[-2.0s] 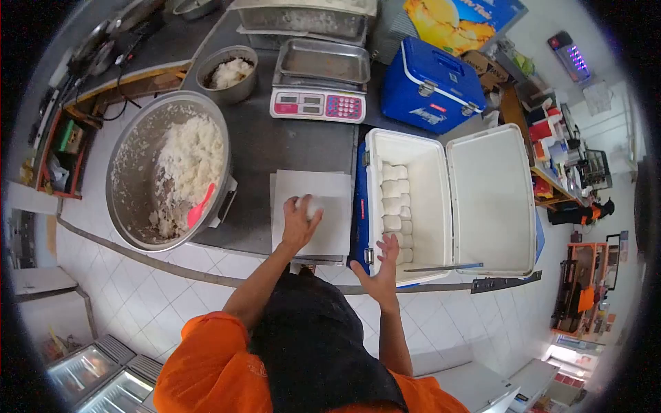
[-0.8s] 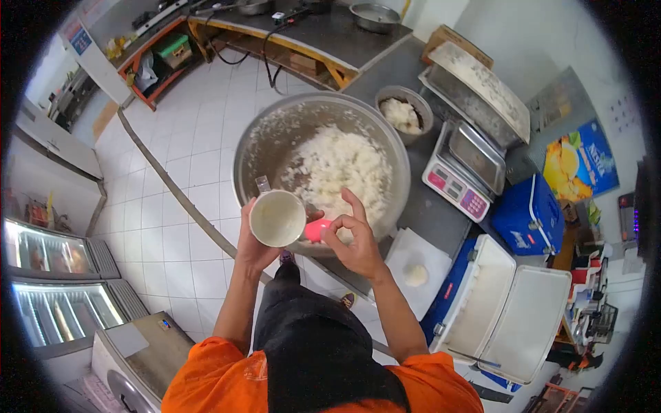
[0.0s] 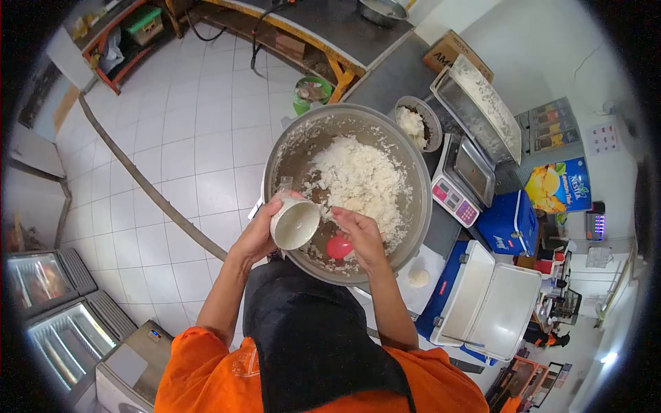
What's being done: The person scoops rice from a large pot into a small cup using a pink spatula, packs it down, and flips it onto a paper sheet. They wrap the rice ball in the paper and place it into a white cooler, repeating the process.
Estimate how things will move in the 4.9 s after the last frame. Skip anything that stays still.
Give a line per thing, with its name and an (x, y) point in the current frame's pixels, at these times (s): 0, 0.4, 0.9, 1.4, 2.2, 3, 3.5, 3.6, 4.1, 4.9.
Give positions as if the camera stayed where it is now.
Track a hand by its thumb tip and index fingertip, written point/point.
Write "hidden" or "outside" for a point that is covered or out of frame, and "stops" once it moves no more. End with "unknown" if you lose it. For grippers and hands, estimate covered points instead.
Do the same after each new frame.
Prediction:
small white cup: (295, 223) (303, 224) (283, 221) (239, 243) (253, 229) (251, 223) (249, 219) (253, 220) stops
pink rice spatula: (339, 247) (339, 247) (339, 247) (339, 244) (358, 177) (278, 184) (354, 163) (368, 175) (336, 197) (314, 231)
left hand: (282, 198)/(301, 196) (291, 199)/(308, 199) (265, 196)/(289, 197) (212, 227)/(239, 218) (241, 218)/(247, 214) (230, 233)/(241, 228) (258, 216)/(251, 209) (269, 217)/(247, 208) (270, 212)/(255, 205) (268, 213)/(257, 209)
right hand: (336, 221)/(337, 206) (342, 223)/(337, 211) (360, 225)/(363, 214) (366, 239)/(364, 236) (367, 179)/(365, 173) (452, 224)/(352, 137) (373, 177)/(366, 181) (378, 182)/(379, 181) (346, 210)/(346, 212) (328, 231)/(331, 232)

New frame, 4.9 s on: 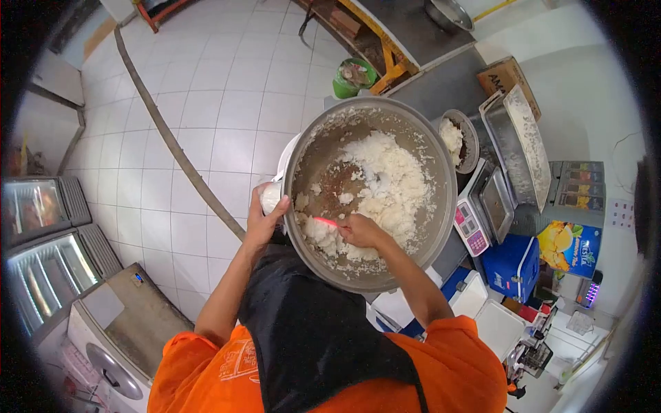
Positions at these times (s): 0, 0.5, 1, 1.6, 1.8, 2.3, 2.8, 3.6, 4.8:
small white cup: (272, 198) (271, 198) (271, 197) (284, 195) (356, 204) (334, 188) (322, 196) (323, 202) (332, 189)
pink rice spatula: (326, 222) (354, 200) (330, 225) (371, 222) (364, 195) (350, 225) (368, 239) (346, 246) (359, 225)
left hand: (287, 198)/(275, 188) (283, 197)/(273, 184) (284, 198)/(274, 186) (268, 183)/(276, 170) (340, 184)/(362, 187) (317, 171)/(342, 168) (304, 180)/(329, 175) (301, 186)/(326, 180) (316, 170)/(340, 169)
right hand: (342, 227)/(344, 229) (372, 217)/(366, 203) (350, 230)/(349, 229) (393, 230)/(380, 224) (392, 217)/(381, 203) (372, 231)/(372, 224) (380, 242)/(370, 244) (366, 247)/(358, 244) (384, 236)/(379, 224)

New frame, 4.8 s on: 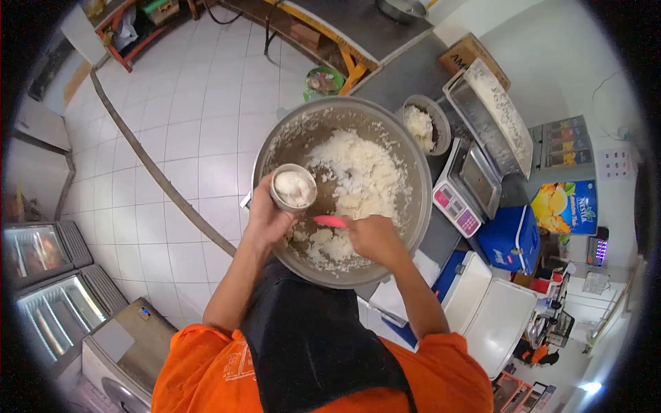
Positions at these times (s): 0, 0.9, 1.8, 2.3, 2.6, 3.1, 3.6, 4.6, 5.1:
small white cup: (293, 189) (315, 201) (330, 212) (301, 196) (337, 236) (399, 283) (389, 264) stops
pink rice spatula: (330, 221) (334, 191) (338, 201) (354, 201) (350, 236) stops
left hand: (275, 173)/(297, 169) (295, 185)/(314, 182) (323, 188)/(340, 190) (287, 180)/(310, 177) (325, 214)/(348, 216) (390, 281)/(396, 272) (400, 307)/(397, 303) (406, 304)/(396, 295) (407, 306)/(399, 298)
right hand: (355, 227)/(349, 216) (352, 212)/(351, 193) (353, 219)/(354, 223) (370, 221)/(365, 220) (337, 268)/(396, 214) (390, 292)/(426, 275) (432, 299)/(439, 294) (420, 306)/(418, 304) (488, 392)/(502, 371)

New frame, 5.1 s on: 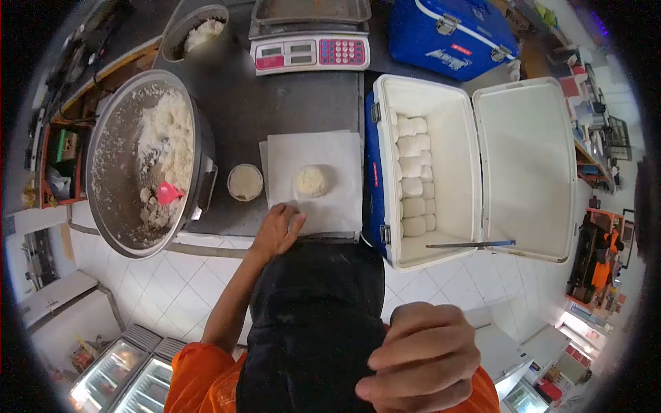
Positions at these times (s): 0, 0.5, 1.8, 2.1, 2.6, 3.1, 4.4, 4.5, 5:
left hand: (302, 218)/(295, 211) (299, 215)/(296, 212) (287, 216)/(287, 212) (287, 234)/(291, 231) (285, 185)/(286, 168) (307, 215)/(312, 195) (300, 213)/(298, 195) (297, 210)/(296, 195) (292, 183)/(290, 171)
right hand: outside/(394, 412) outside/(396, 378) (335, 210)/(338, 203) (345, 231)/(340, 225) (342, 182)/(342, 180) (328, 163)/(331, 162) (328, 211)/(329, 197) (333, 211)/(332, 199) (339, 171)/(344, 166)

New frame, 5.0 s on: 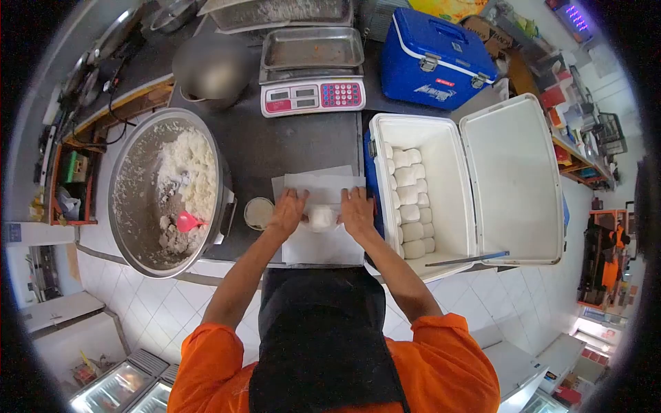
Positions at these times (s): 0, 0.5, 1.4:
molded rice ball: (321, 217) (318, 217) (299, 210)
white wrapping paper sheet: (322, 205) (321, 207) (310, 214)
left hand: (302, 214)/(300, 203) (308, 233)/(305, 216) (322, 242)/(315, 226)
right hand: (343, 202)/(347, 198) (329, 233)/(334, 212) (296, 221)/(318, 204)

